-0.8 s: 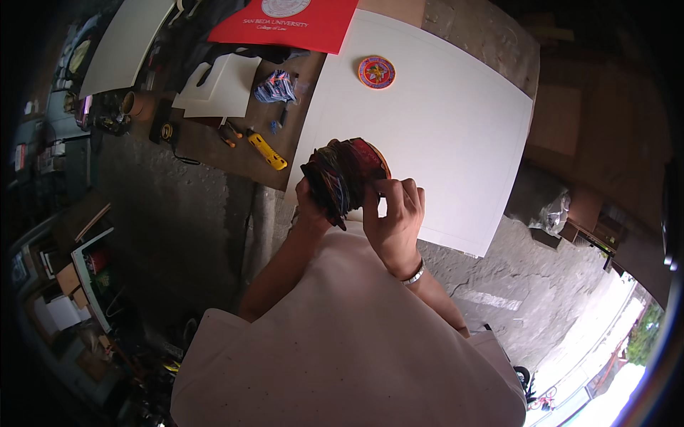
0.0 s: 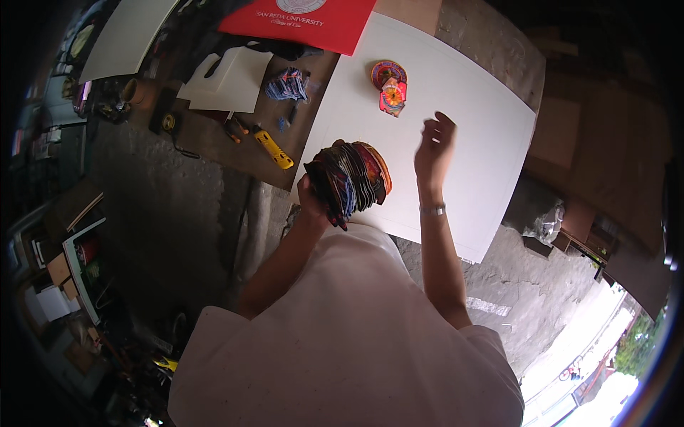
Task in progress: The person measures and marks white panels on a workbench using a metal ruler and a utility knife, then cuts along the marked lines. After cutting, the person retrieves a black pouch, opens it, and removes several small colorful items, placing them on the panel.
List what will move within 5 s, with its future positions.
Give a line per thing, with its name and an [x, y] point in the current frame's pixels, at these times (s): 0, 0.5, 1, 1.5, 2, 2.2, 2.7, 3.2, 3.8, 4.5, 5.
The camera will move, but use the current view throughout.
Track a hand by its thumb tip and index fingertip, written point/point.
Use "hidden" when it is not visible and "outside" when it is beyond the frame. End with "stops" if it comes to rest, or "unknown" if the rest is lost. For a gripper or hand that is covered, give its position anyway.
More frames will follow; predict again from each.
stack of embroidered patches: [347, 179] [355, 189] [356, 194] [357, 191] [363, 188] [365, 186] [371, 182] [372, 177] [373, 172] [357, 181] [348, 183]
yellow shield-shaped patch: hidden hidden hidden [364, 197] [369, 192] [371, 191] [376, 191] [378, 181] [406, 157] [436, 132] [392, 104]
left hand: [300, 176]/[335, 142] [299, 192]/[345, 148] [313, 196]/[350, 151] [321, 197]/[349, 148] [328, 194]/[357, 143] [330, 192]/[359, 144] [333, 184]/[364, 140] [337, 176]/[367, 136] [329, 169]/[368, 136] [319, 163]/[351, 148] [310, 172]/[337, 149]
right hand: [428, 122]/[434, 117] [367, 213]/[364, 195] [370, 218]/[367, 193] [373, 215]/[371, 186] [379, 212]/[379, 175] [381, 210]/[382, 173] [383, 208]/[382, 171] [387, 200]/[390, 166] [379, 193]/[375, 176] [451, 136]/[457, 127] [400, 169]/[400, 168]

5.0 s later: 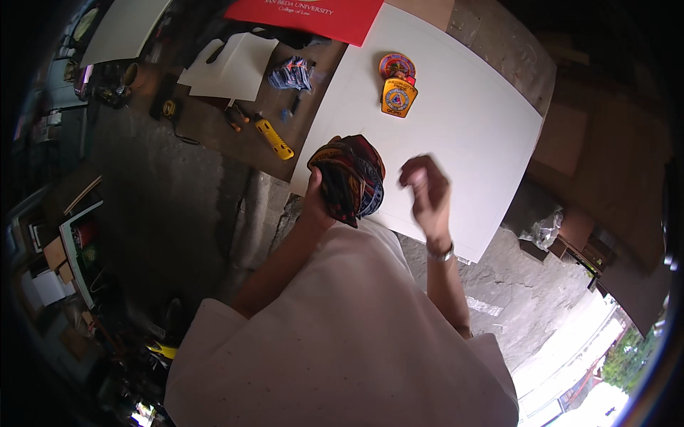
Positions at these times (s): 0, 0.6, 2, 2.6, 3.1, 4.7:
stack of embroidered patches: [348, 177] [368, 186] [371, 194] [385, 212] [386, 208] [315, 122]
left hand: [310, 165]/[339, 142] [334, 176]/[365, 153] [345, 184]/[368, 162] [353, 201]/[374, 175] [339, 189]/[377, 170] [216, 143]/[209, 140]
right hand: [403, 167]/[402, 166] [397, 187]/[392, 186] [365, 227]/[407, 182] [381, 244]/[399, 236] [390, 240]/[409, 224] [306, 126]/[323, 109]

